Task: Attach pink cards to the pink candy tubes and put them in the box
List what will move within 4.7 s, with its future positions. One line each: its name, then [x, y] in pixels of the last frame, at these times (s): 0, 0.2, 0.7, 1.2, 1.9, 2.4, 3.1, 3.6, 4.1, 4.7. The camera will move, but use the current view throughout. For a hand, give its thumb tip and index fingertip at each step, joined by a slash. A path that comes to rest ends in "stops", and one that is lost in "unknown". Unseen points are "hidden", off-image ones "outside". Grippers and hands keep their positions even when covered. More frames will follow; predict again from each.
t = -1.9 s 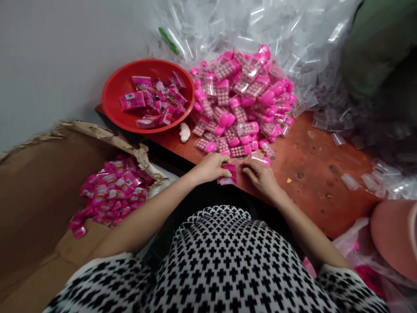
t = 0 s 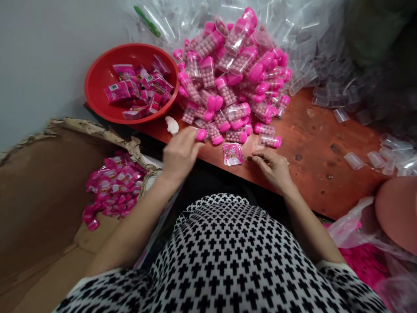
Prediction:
pink printed card: hidden hidden [237, 150] [230, 153] [229, 151] [229, 149] [222, 151] [222, 148] [222, 144] [227, 144]
pink-capped candy tube: [270, 141] [270, 141] [270, 141] [270, 141] [272, 145] [274, 149] [238, 165] [234, 163] stops
left hand: [205, 143]/[201, 132] [233, 160]/[233, 148] [235, 158]/[237, 148] [235, 157]/[235, 160] [234, 156]/[228, 159] [227, 149]/[223, 152] [220, 143]/[218, 147] [224, 143]/[222, 149] [231, 148]/[227, 150] [234, 151]/[231, 156]
right hand: [253, 158]/[249, 158] [251, 160]/[246, 160] [241, 151]/[244, 144] [235, 153]/[239, 147] [262, 145]/[261, 142] [270, 150]/[280, 148] [235, 169]/[242, 166] [230, 167]/[239, 164] [230, 169]/[237, 164] [230, 166]/[238, 160]

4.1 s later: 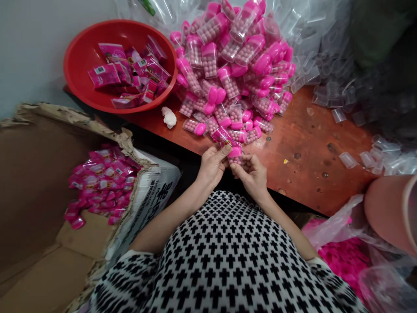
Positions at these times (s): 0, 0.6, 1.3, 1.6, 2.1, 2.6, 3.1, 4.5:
pink printed card: [223, 139] [229, 139] [227, 141] [232, 142] [231, 142] [229, 147] [223, 151] hidden
left hand: [234, 144]/[228, 146] [237, 147]/[233, 152] [239, 149]/[233, 155] [243, 154]/[238, 163] [241, 154]/[233, 159] [241, 156]/[235, 164] [239, 160]/[233, 165] [237, 159]/[235, 157]
right hand: [231, 166]/[238, 161] [231, 163]/[239, 157] [228, 166]/[238, 159] [235, 164]/[241, 162] [232, 167]/[242, 161] [232, 167]/[241, 164] [230, 168]/[237, 163] [239, 156]/[242, 148]

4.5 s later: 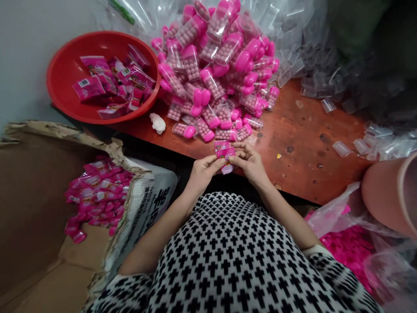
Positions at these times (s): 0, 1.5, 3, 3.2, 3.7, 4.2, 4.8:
pink printed card: [225, 150] [208, 143] [213, 142] [211, 141] [215, 143] [218, 142] [215, 147]
pink-capped candy tube: [244, 132] [222, 162] [221, 162] [221, 163] [222, 163] [224, 162] [220, 166]
left hand: [227, 159]/[226, 157] [212, 147]/[210, 148] [225, 152]/[221, 161] [223, 152]/[219, 162] [227, 155]/[223, 160] [226, 154]/[224, 161] [223, 157]/[222, 166]
right hand: [229, 156]/[233, 147] [217, 169]/[227, 163] [220, 165]/[222, 164] [219, 166]/[222, 164] [219, 167]/[223, 165] [219, 167]/[226, 164] [219, 168]/[222, 168]

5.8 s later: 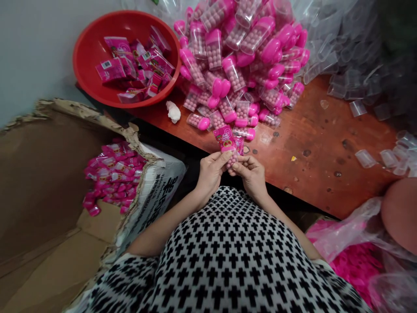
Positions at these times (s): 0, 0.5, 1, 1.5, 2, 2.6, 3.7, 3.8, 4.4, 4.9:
pink printed card: [225, 139] [222, 146] [222, 149] [125, 150] hidden hidden hidden hidden hidden hidden
pink printed card: hidden hidden hidden [236, 146] [236, 146] [237, 146] [222, 149] [221, 144] [222, 143] [225, 139]
pink-capped candy tube: [231, 156] [228, 160] [227, 160] [135, 150] hidden hidden hidden hidden hidden hidden
pink-capped candy tube: [244, 133] [244, 133] [244, 133] [244, 133] [244, 133] [244, 133] [269, 132] [268, 138] [235, 161] [236, 158]
left hand: [234, 151]/[232, 157] [233, 153]/[230, 156] [235, 155]/[231, 161] [128, 154]/[163, 145] [237, 150]/[237, 145] [237, 156]/[237, 156] [218, 140]/[216, 146] [217, 140]/[215, 144] [220, 138]/[220, 142] [234, 142]/[229, 143]
right hand: [233, 164]/[235, 160] [231, 169]/[233, 164] [231, 166]/[235, 164] [236, 158]/[242, 160] [248, 153]/[250, 159] [238, 151]/[242, 145] [263, 134]/[274, 130] [259, 140]/[267, 132] [231, 163]/[242, 156] [230, 163]/[245, 148]

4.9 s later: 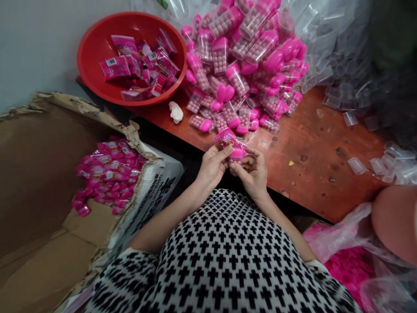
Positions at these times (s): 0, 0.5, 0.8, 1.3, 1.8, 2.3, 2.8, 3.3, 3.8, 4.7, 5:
pink printed card: [227, 141] [231, 139] [234, 139] [234, 140] [240, 154] [224, 135] [230, 143] [138, 135] hidden hidden hidden
pink printed card: hidden hidden hidden hidden hidden hidden hidden [242, 152] [242, 152] [232, 153] [225, 149]
pink-capped candy tube: [237, 160] [236, 162] [238, 161] [239, 160] [241, 172] [233, 153] [235, 158] [138, 141] hidden hidden hidden
left hand: [236, 145]/[231, 146] [240, 150]/[232, 157] [243, 149]/[237, 155] [246, 153]/[239, 160] [249, 171]/[242, 177] [235, 145]/[231, 151] [241, 153]/[237, 158] [137, 145]/[166, 135] [237, 154]/[238, 149] [234, 153]/[230, 156] [224, 142]/[219, 150]
right hand: [231, 165]/[245, 151] [233, 166]/[245, 149] [235, 163]/[247, 149] [236, 163]/[247, 151] [245, 149]/[245, 150] [236, 165]/[239, 159] [237, 161]/[241, 160] [254, 150]/[257, 153] [258, 149]/[259, 155] [249, 131]/[240, 126] [249, 126]/[241, 120]

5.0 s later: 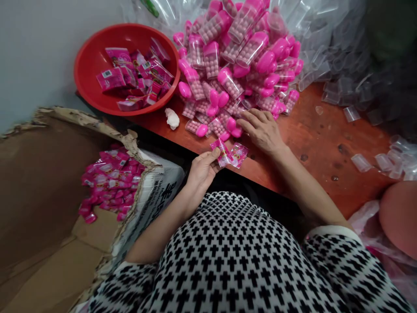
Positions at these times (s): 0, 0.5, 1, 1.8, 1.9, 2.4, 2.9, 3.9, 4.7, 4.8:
pink printed card: [222, 153] [220, 144] [222, 139] [225, 139] [225, 139] [225, 141] [229, 140] [227, 144] [224, 148] [229, 148]
left hand: [221, 146]/[217, 154] [219, 138]/[218, 145] [230, 143]/[223, 147] [240, 150]/[230, 158] [239, 151]/[230, 160] [237, 153]/[231, 160] [239, 153]/[234, 159] [240, 156]/[234, 163] [238, 159]/[234, 164] [241, 161]/[237, 167]
right hand: [245, 128]/[238, 122] [235, 167]/[237, 166] [232, 166]/[234, 164] [234, 165]/[233, 163] [234, 165]/[233, 165] [232, 168]/[231, 167] [235, 165]/[234, 164] [235, 168]/[240, 165] [231, 171]/[237, 169] [234, 169]/[239, 169]

